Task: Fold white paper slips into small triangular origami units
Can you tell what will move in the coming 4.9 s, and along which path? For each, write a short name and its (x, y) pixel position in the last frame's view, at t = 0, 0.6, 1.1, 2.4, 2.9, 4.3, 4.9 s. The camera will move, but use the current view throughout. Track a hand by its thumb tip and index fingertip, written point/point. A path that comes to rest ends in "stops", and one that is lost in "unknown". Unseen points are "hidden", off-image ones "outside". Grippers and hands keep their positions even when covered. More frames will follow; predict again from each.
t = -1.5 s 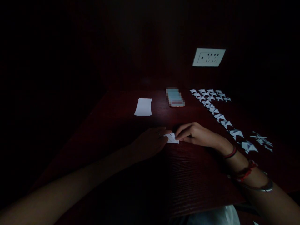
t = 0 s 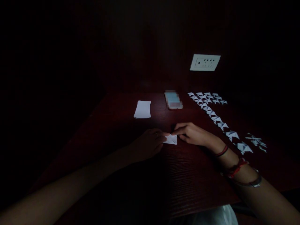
left hand: (163, 145)/(168, 142) (163, 144)/(167, 141) (163, 145)/(168, 140) (166, 158)/(171, 140) (166, 155)/(171, 142) (167, 156)/(175, 146) (166, 155)/(174, 146)
right hand: (180, 135)/(170, 138) (180, 136)/(173, 139) (184, 133)/(176, 132) (179, 133)/(176, 132) (179, 134)/(171, 133) (173, 133)/(173, 134) (174, 134)/(173, 135)

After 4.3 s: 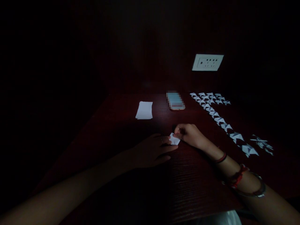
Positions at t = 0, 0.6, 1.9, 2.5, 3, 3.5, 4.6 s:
white paper slip with creases: (174, 139) (175, 140) (175, 143) (171, 142) (172, 143) (171, 143) (167, 141)
left hand: (169, 159)/(178, 148) (169, 157)/(176, 148) (165, 153)/(173, 150) (155, 147)/(168, 149) (153, 146)/(167, 149) (154, 146)/(168, 148) (152, 143)/(163, 145)
right hand: (176, 135)/(175, 136) (176, 135)/(175, 137) (183, 146)/(179, 149) (183, 151)/(170, 148) (188, 152)/(178, 154) (187, 148)/(174, 149) (183, 148)/(169, 145)

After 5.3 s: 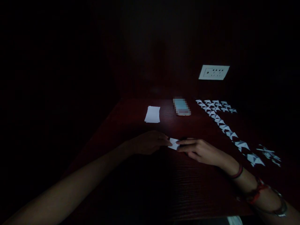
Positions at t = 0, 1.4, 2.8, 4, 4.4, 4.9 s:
white paper slip with creases: (174, 144) (175, 141) (177, 150) (177, 140) (178, 148) (177, 149)
left hand: (161, 145)/(171, 146) (169, 147)/(174, 141) (172, 149)/(174, 137) (171, 137)/(171, 137) (171, 144)/(175, 141) (171, 144)/(171, 143)
right hand: (187, 153)/(176, 152) (180, 144)/(179, 145) (184, 143)/(182, 141) (191, 141)/(184, 140) (187, 145)/(180, 142) (181, 151)/(178, 146)

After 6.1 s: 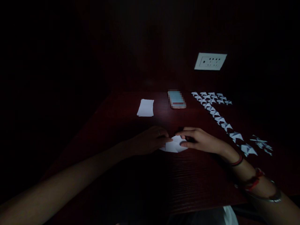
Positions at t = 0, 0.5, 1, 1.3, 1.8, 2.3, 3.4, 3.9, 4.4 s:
white paper slip with creases: (174, 144) (176, 139) (175, 131) (173, 133) (169, 140) (170, 142) (170, 143) stops
left hand: (164, 144)/(173, 142) (167, 155)/(172, 156) (165, 143)/(172, 136) (165, 135)/(169, 121) (165, 140)/(166, 128) (166, 141)/(168, 124) (164, 138)/(168, 129) (163, 138)/(164, 133) (158, 141)/(167, 137)
right hand: (184, 144)/(176, 138) (185, 135)/(181, 129) (185, 132)/(182, 127) (185, 129)/(181, 123) (177, 129)/(174, 125) (176, 135)/(171, 129) (178, 133)/(173, 129) (174, 144)/(167, 141) (176, 140)/(168, 136)

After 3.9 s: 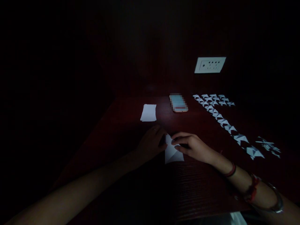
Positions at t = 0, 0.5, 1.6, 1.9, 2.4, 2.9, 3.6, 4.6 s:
left hand: (166, 143)/(167, 137) (162, 145)/(170, 141) (165, 144)/(171, 140) (168, 147)/(175, 144) (169, 152)/(177, 147) (167, 150)/(176, 145) (168, 147)/(174, 144) (167, 146)/(177, 143)
right hand: (178, 148)/(171, 146) (179, 144)/(172, 140) (190, 146)/(182, 149) (185, 135)/(179, 132) (189, 134)/(182, 127) (183, 140)/(180, 139) (184, 144)/(178, 146) (187, 148)/(179, 150)

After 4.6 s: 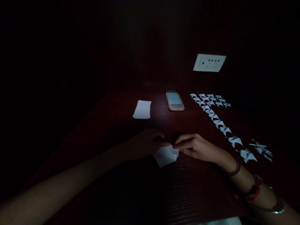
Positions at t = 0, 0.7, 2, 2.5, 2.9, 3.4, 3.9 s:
white paper slip with creases: (166, 155) (167, 155) (167, 150) (168, 147) (168, 143) stops
left hand: (159, 147)/(170, 144) (159, 147)/(171, 145) (162, 150)/(166, 134) (162, 150)/(166, 137) (161, 149)/(165, 134) (162, 148)/(167, 137) (161, 150)/(167, 138)
right hand: (181, 150)/(172, 152) (183, 150)/(170, 150) (176, 141)/(172, 140) (169, 147)/(169, 139) (178, 137)/(174, 128) (177, 135)/(174, 127) (173, 135)/(170, 131)

